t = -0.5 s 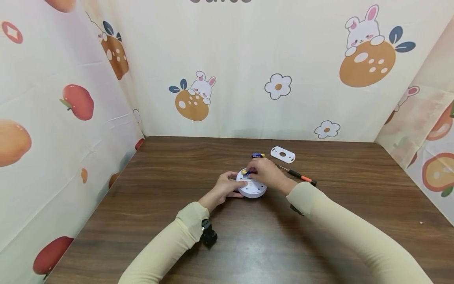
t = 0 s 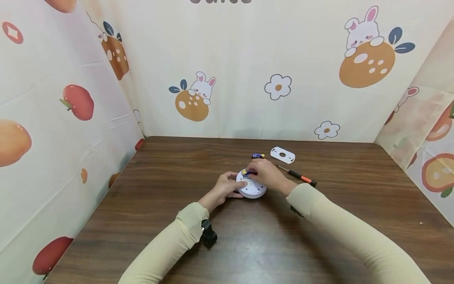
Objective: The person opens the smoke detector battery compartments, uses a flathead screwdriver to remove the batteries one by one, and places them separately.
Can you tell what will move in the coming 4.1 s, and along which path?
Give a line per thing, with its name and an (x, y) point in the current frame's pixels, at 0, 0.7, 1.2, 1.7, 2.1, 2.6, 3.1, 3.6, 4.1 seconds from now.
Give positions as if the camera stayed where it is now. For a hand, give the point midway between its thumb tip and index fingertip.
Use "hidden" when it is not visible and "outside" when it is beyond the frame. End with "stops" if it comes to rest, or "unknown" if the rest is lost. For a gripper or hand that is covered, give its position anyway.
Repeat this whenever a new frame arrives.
blue and yellow battery: (249, 171) (255, 160) stops
right hand: (248, 176) (254, 163) (255, 160) (255, 161) (255, 160) (273, 150) (279, 152) (280, 155) (275, 155)

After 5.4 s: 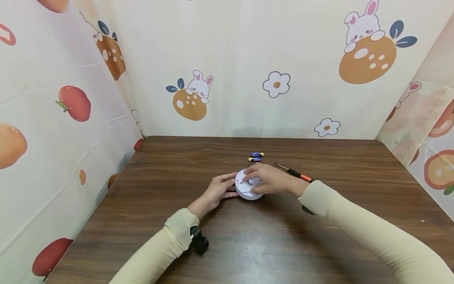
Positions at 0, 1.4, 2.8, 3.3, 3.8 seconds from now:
left hand: (237, 178) (246, 183) (241, 182) stops
right hand: (247, 187) (253, 183) (259, 185) (261, 180) (263, 177)

